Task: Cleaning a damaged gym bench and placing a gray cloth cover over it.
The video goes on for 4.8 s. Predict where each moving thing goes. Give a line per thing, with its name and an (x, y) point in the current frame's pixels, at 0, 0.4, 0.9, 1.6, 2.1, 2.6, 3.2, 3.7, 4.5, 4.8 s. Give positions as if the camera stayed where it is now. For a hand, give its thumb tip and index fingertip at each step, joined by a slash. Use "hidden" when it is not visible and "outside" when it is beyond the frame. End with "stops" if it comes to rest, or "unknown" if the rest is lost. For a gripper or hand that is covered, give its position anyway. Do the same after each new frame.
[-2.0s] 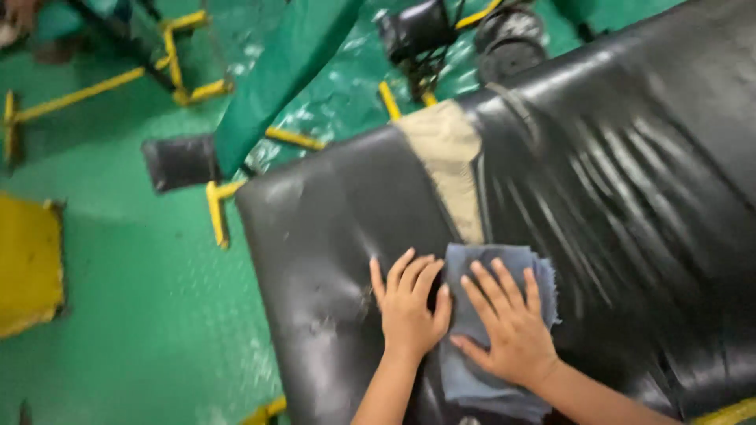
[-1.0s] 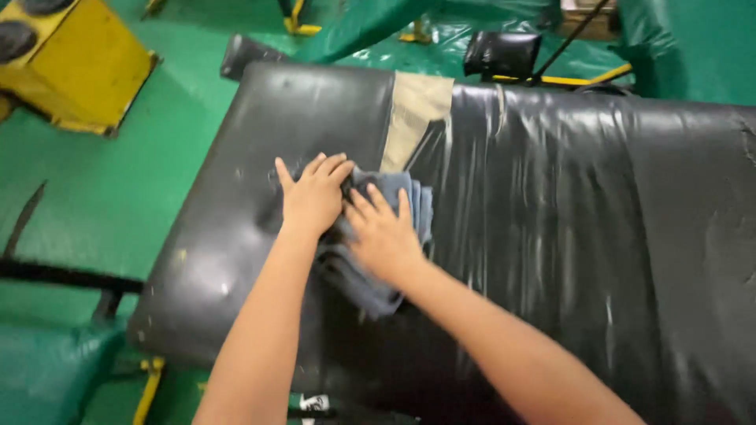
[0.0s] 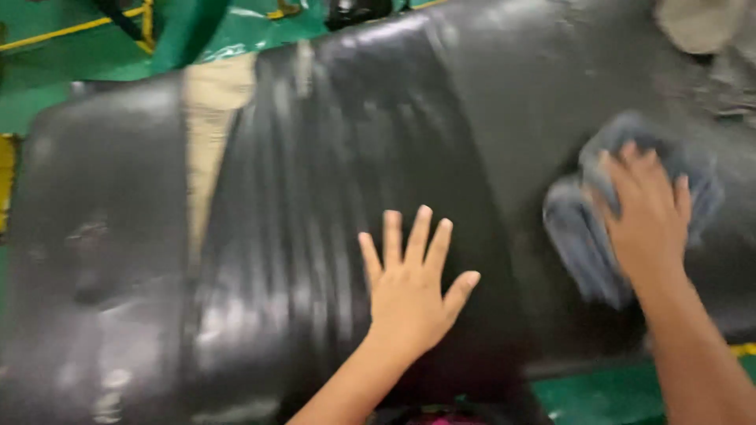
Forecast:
blue cleaning rag: (626, 203) (745, 250) outside outside outside outside outside outside outside outside
left hand: (475, 276)/(443, 221) (734, 221)/(692, 161) outside outside outside outside outside outside outside outside
right hand: (590, 192)/(605, 158) (693, 292)/(685, 236) outside outside outside outside outside outside outside outside

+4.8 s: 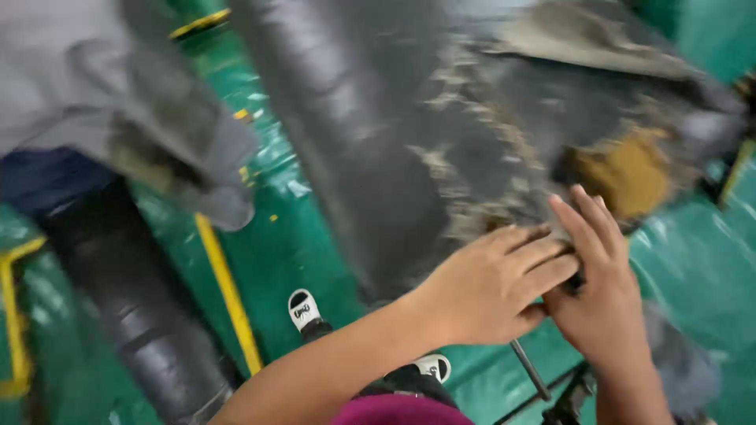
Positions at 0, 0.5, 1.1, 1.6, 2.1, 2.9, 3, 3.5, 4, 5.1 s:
gray printed cloth cover: (118, 94) (118, 94) (118, 94) (113, 109) (151, 76) (280, 116) (287, 120) (322, 203) (315, 168) (341, 87)
left hand: (540, 311)/(573, 260) (132, 198)/(122, 182) (52, 141)/(10, 143) (20, 133)/outside outside outside outside (254, 129)/(287, 113) (175, 93)/(204, 95) outside
right hand: (545, 277)/(557, 202) (153, 211)/(145, 172) (134, 85)/(145, 73) (88, 57)/(84, 35) (139, 101)/(154, 72) (243, 63)/(251, 60) (248, 72)/(257, 63) (283, 141)/(288, 144) (257, 167)/(280, 149) outside

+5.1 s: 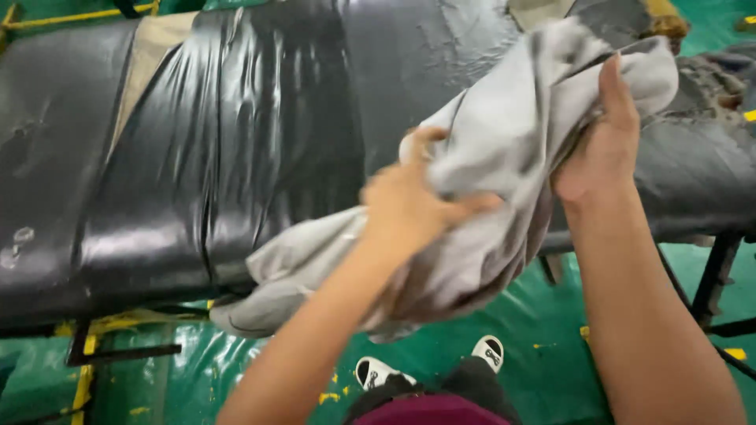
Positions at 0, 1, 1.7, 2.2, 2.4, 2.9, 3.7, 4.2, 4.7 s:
blue cleaning rag: (726, 68) outside hidden hidden hidden outside (705, 144) (610, 114) (597, 97)
gray printed cloth cover: (484, 189) (728, 126) (721, 143) outside outside (665, 163) (625, 138) (585, 116) (505, 69)
left hand: (494, 200)/(429, 134) (725, 89)/(704, 78) (734, 88)/(706, 76) outside outside (633, 55)/(659, 14) (542, 123)/(486, 107) (529, 68)/(541, 21) (518, 160)/(530, 109)
right hand: (612, 65)/(568, 50) (731, 108)/(742, 72) outside outside outside outside (616, 102)/(619, 95) (689, 40)/(677, 68) (560, 129)/(604, 108)

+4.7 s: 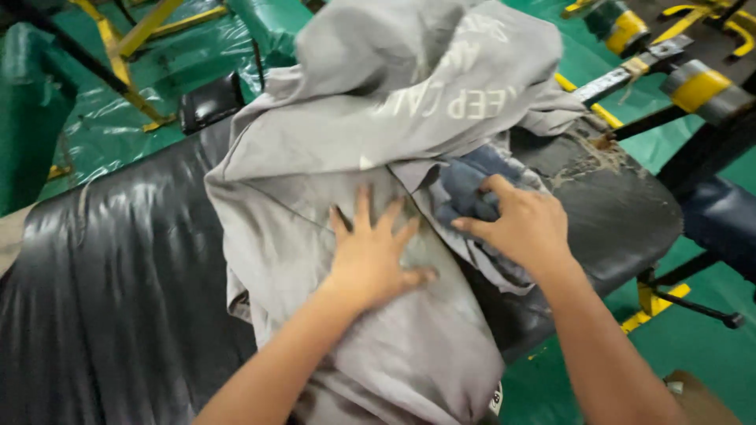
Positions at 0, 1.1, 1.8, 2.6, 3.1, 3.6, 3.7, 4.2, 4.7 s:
blue cleaning rag: (475, 189) (533, 240) (533, 240) (533, 240) (619, 182) (638, 129) (657, 111) (583, 60) (591, 82)
gray printed cloth cover: (378, 189) (348, 214) (138, 307) (220, 338) (323, 277) (383, 191) (413, 168) (414, 219) (408, 231)
left hand: (427, 274)/(418, 217) (278, 330)/(257, 287) outside/(8, 404) outside/(306, 375) (531, 231)/(549, 156) (544, 206)/(537, 186) (541, 114)/(543, 104) (425, 135)/(408, 130) (425, 154)/(402, 115)
right hand: (454, 228)/(486, 191) (336, 282)/(332, 224) (183, 358)/(185, 344) (383, 347)/(384, 307) (545, 221)/(571, 170) (642, 134)/(657, 128) (653, 107)/(673, 90) (570, 88)/(576, 60) (522, 73)/(518, 51)

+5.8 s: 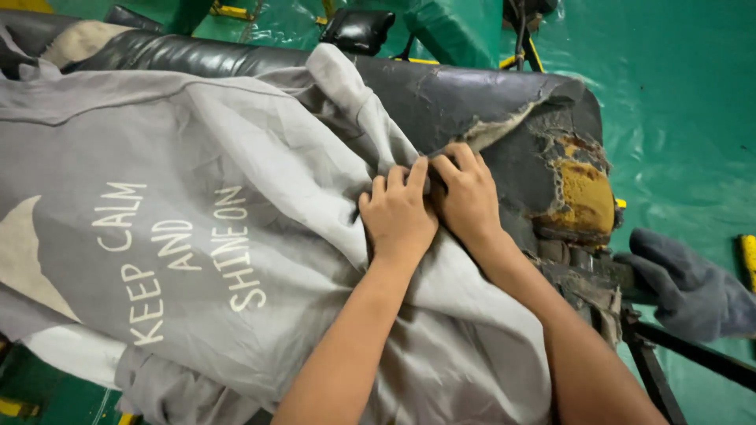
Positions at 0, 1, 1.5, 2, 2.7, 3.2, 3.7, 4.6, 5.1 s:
gray printed cloth cover: (224, 242) (230, 234) (245, 265) (315, 236) (275, 248) (266, 251) (283, 249) (363, 246) (394, 227)
left hand: (420, 197)/(421, 161) (439, 195)/(437, 160) (481, 143)/(465, 107) (576, 203)/(564, 159) (439, 196)/(437, 193) (434, 167)/(391, 150) (455, 130)/(460, 155) (534, 130)/(523, 109) (629, 173)/(640, 137)
right hand: (436, 179)/(432, 164) (455, 185)/(452, 175) (541, 247)/(548, 241) (645, 264)/(635, 260) (541, 385)/(512, 355) (458, 198)/(465, 185) (501, 164)/(474, 170) (601, 250)/(619, 248) (709, 322)/(691, 316)

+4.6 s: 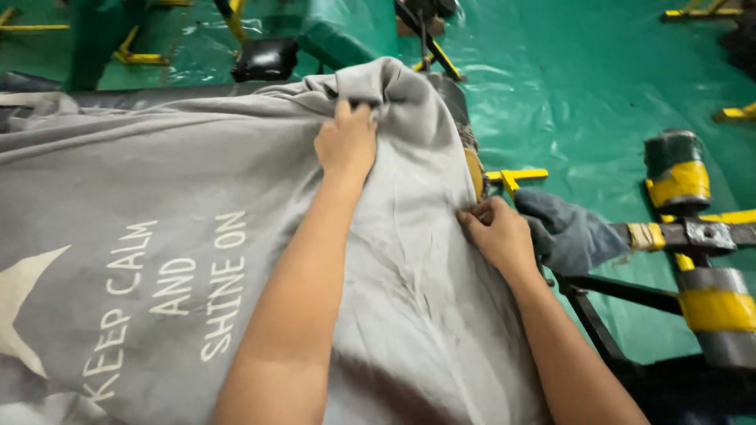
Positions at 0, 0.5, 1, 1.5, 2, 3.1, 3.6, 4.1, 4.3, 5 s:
gray printed cloth cover: (248, 260) (280, 236) (287, 245) (257, 285) (252, 299) (205, 285) (158, 263) (245, 257) (261, 268) (93, 292)
left hand: (380, 127)/(367, 111) (458, 148)/(462, 117) (337, 343)/(344, 292) (244, 373)/(219, 347) (220, 366)/(214, 366) (139, 255)/(142, 249) outside outside/(180, 406) outside (71, 333)/(83, 291)
right hand: (458, 218)/(478, 213) (557, 259)/(551, 257) (556, 338)/(582, 318) (297, 395)/(302, 364) (352, 310)/(367, 306) (299, 353)/(306, 334) (395, 297)/(397, 279) (387, 376)/(393, 357) outside/(381, 421) (169, 404)/(199, 358)

